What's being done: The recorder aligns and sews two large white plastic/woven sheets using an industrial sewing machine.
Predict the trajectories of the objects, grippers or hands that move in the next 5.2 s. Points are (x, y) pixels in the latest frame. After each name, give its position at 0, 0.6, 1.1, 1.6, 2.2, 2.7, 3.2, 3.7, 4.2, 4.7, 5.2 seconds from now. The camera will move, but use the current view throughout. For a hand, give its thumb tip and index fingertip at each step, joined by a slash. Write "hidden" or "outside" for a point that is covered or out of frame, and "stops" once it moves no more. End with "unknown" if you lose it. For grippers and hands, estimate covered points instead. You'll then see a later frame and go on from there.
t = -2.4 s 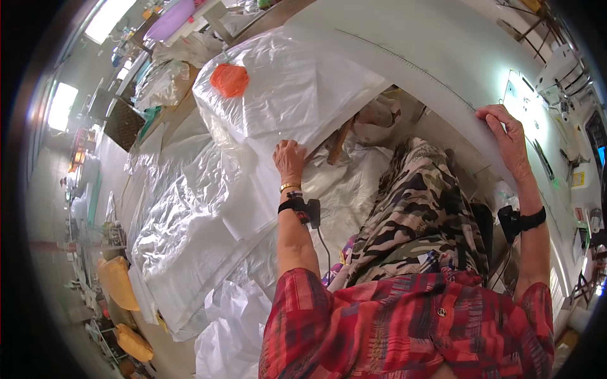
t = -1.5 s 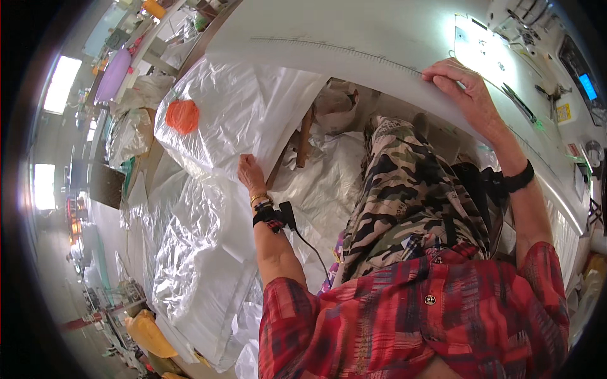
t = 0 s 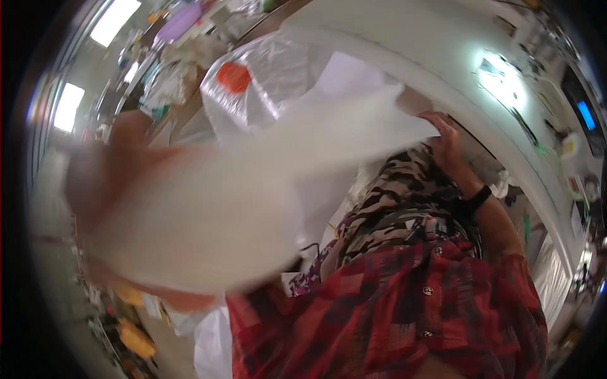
white woven sheet: (294, 171) (278, 150) (395, 97) (439, 50) (453, 96) (346, 91) (396, 103) (462, 120) (442, 131) (419, 142) (396, 126)
left hand: (143, 178)/(128, 218) (444, 112)/(464, 56) outside unknown
right hand: (430, 132)/(424, 117) (441, 98)/(439, 77) (426, 140)/(443, 133) (460, 96)/(464, 105) (544, 229)/(534, 230) (523, 234)/(529, 229) (490, 247)/(489, 243) (505, 248)/(505, 255) (507, 239)/(510, 238) (467, 90)/(465, 72) (417, 48)/(416, 35)

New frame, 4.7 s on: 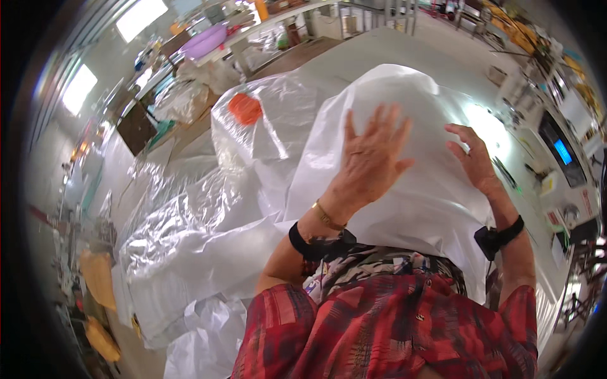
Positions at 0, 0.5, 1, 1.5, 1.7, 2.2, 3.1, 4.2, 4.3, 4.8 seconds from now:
white woven sheet: (403, 189) (385, 175) (373, 156) (371, 150) (368, 153) (367, 166) (373, 157) stops
clear plastic sheet: (270, 118) (270, 118) (270, 118) (268, 87) (268, 90) (270, 90) (266, 108) (266, 111) stops
left hand: (404, 163)/(400, 124) (336, 170)/(338, 168) (288, 153)/(288, 137) (288, 131)/(262, 119) (277, 128)/(247, 122) (275, 114)/(250, 112) (303, 113)/(301, 111) (284, 104)/(284, 107) (289, 104)/(289, 107) (282, 124)/(271, 121)
right hand: (449, 144)/(449, 128) (410, 105)/(411, 93) (414, 110)/(412, 98) (419, 117)/(415, 103) (422, 118)/(416, 103) (427, 127)/(425, 113) (420, 121)/(415, 107) stops

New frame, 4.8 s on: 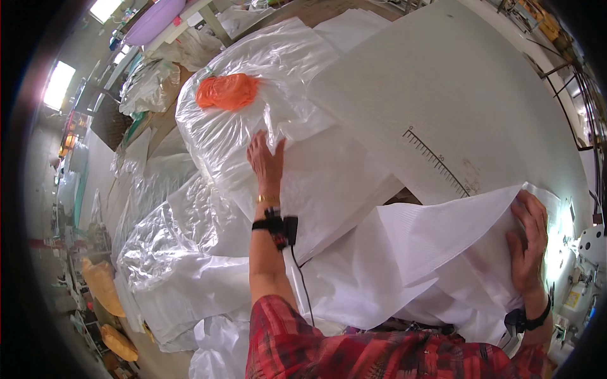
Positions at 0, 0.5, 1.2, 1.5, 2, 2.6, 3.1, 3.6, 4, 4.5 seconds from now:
white woven sheet: (436, 265) (429, 258) (442, 257) (438, 249) (421, 225) stops
left hand: (282, 140)/(265, 133) (307, 196)/(284, 180) (303, 191)/(284, 178) (305, 189)/(287, 177) unknown
right hand: (515, 233)/(518, 205) (516, 222)/(518, 197) (512, 195)/(516, 176) (511, 196)/(513, 177) (470, 170)/(476, 136) (556, 125)/(531, 56) (507, 339)/(513, 332) unknown

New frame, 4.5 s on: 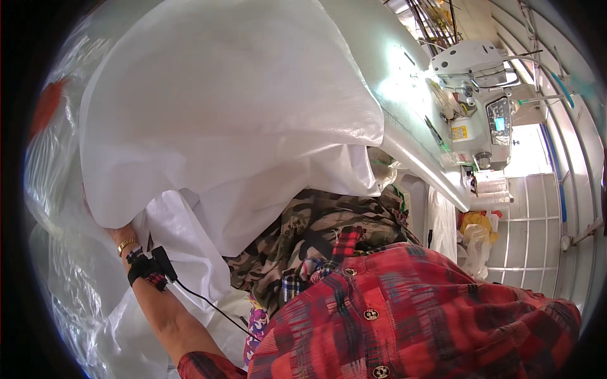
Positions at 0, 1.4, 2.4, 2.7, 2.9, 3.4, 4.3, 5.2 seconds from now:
left hand: (124, 193)/(105, 183) (117, 198)/(104, 192) (113, 200)/(103, 194) (116, 199)/(107, 194) (117, 198)/(108, 193) (113, 197)/(106, 192) (114, 191)/(98, 183) (115, 184)/(97, 174)
right hand: (450, 269)/(443, 279) (432, 258)/(426, 254) (428, 263)/(424, 258) (435, 277)/(429, 273) (439, 286)/(432, 282) (439, 283)/(435, 282) (416, 267)/(410, 266) outside

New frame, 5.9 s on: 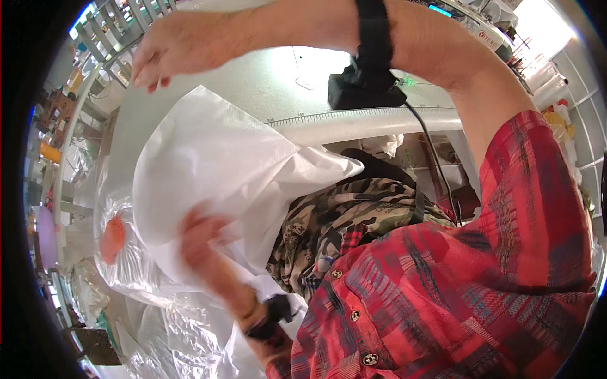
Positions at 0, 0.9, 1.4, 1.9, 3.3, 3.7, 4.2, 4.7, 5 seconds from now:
left hand: (205, 231)/(203, 210) (475, 186)/(473, 176) (485, 203)/(485, 194) (449, 182)/(445, 175) (172, 299)/(172, 298) (190, 263)/(176, 276) (195, 270)/(179, 283) (200, 273)/(182, 285) (206, 279)/(187, 288)
right hand: (137, 85)/(144, 85) (448, 174)/(439, 178) (494, 195)/(483, 198) (516, 215)/(505, 219) (124, 134)/(129, 159) (119, 172)/(113, 161) (103, 198)/(114, 174) (109, 204)/(117, 187) (111, 207)/(121, 188)

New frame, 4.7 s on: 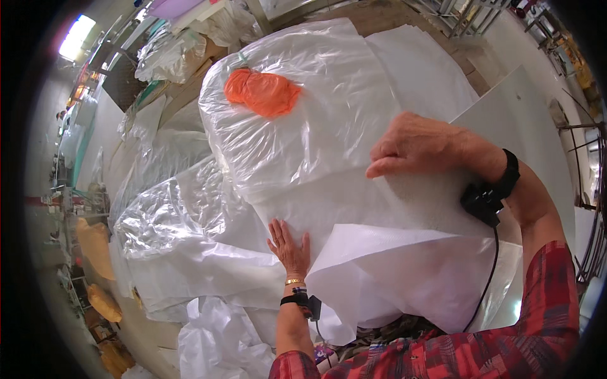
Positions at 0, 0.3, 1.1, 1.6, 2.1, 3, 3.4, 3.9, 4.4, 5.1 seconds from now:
orange plastic bundle: (263, 92) (263, 92) (263, 92) (261, 95) (268, 74) (301, 59) (317, 53) stops
left hand: (306, 235)/(281, 221) (303, 241)/(280, 226) (266, 106)/(238, 119) (273, 88)/(236, 108) (262, 71)/(262, 80) (305, 57)/(287, 63) (310, 98)/(293, 87) (320, 221)/(302, 202) (314, 215)/(298, 202) (294, 209)/(288, 191)
right hand: (374, 171)/(395, 161) (375, 186)/(399, 174) (370, 198)/(391, 188) (372, 206)/(393, 197) (373, 208)/(385, 203) (367, 222)/(374, 223) (370, 213)/(382, 208) (381, 194)/(401, 183) (372, 192)/(368, 174) (488, 283)/(484, 253)

